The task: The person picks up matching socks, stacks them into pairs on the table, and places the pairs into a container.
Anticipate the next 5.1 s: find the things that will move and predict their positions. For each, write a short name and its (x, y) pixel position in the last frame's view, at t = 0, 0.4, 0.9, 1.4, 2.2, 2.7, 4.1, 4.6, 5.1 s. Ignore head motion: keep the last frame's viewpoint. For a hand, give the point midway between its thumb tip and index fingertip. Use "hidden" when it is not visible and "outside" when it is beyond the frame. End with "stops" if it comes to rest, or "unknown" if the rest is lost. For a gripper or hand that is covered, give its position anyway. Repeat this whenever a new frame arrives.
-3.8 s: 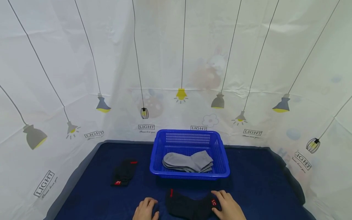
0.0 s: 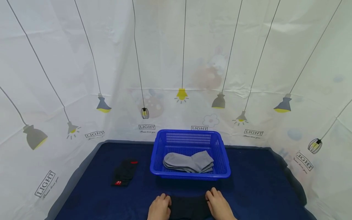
left hand: (169, 203) (171, 204) (168, 200) (166, 201) (163, 201) (163, 202) (137, 173) (134, 170) (131, 172)
right hand: (206, 198) (207, 199) (206, 198) (208, 199) (208, 195) (207, 196) (194, 201) stops

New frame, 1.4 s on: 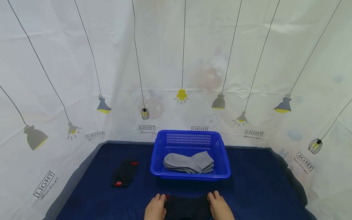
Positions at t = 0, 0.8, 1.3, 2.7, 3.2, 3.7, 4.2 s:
left hand: (166, 202) (163, 202) (163, 202) (137, 174) (134, 171) (131, 173) (131, 175)
right hand: (209, 200) (209, 196) (208, 197) (194, 202) stops

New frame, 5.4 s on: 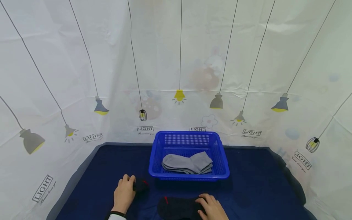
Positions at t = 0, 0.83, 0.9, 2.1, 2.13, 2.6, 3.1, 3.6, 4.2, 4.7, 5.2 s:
black sock with red markings: (139, 187) (147, 196) (147, 196) (179, 205) (179, 205) (184, 206) (178, 207) (178, 207) (178, 207) (178, 207) (171, 208)
left hand: (137, 182) (143, 188) (144, 188) (174, 197) (175, 197) (184, 199) (185, 199) (172, 199) (169, 205) (172, 208) (172, 208)
right hand: (196, 202) (197, 202) (196, 203) (198, 202) (198, 202) (199, 202) (197, 200) (189, 193) (175, 196) (173, 202) (175, 202)

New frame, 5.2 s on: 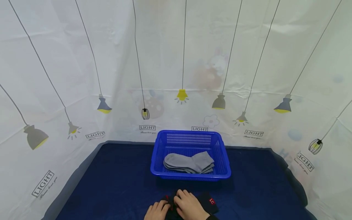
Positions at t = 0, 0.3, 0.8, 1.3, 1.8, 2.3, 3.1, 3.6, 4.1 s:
black sock with red markings: (173, 205) (174, 205) (180, 203) (186, 203) (189, 203) stops
right hand: (177, 201) (178, 199) (186, 193) (198, 189) (209, 193) (214, 196) (207, 201) (210, 208) (212, 208)

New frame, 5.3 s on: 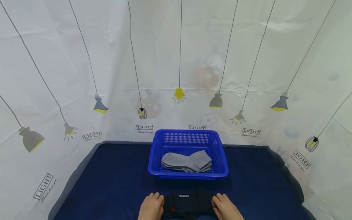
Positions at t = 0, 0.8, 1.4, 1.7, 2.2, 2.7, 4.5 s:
black sock with red markings: (188, 202) (190, 203) (190, 202) (188, 200) (181, 201) (180, 204) (182, 204)
left hand: (162, 202) (172, 201) (170, 200) (167, 198) (158, 201) (156, 205) (163, 208)
right hand: (212, 203) (211, 205) (212, 205) (211, 201) (204, 202) (202, 205) (200, 210)

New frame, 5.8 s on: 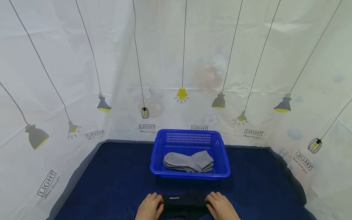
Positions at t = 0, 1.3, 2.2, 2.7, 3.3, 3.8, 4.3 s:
left hand: (164, 201) (163, 209) (163, 200) (162, 194) (164, 189) (161, 191) (161, 200)
right hand: (205, 202) (207, 206) (203, 195) (200, 187) (200, 183) (202, 185) (204, 196)

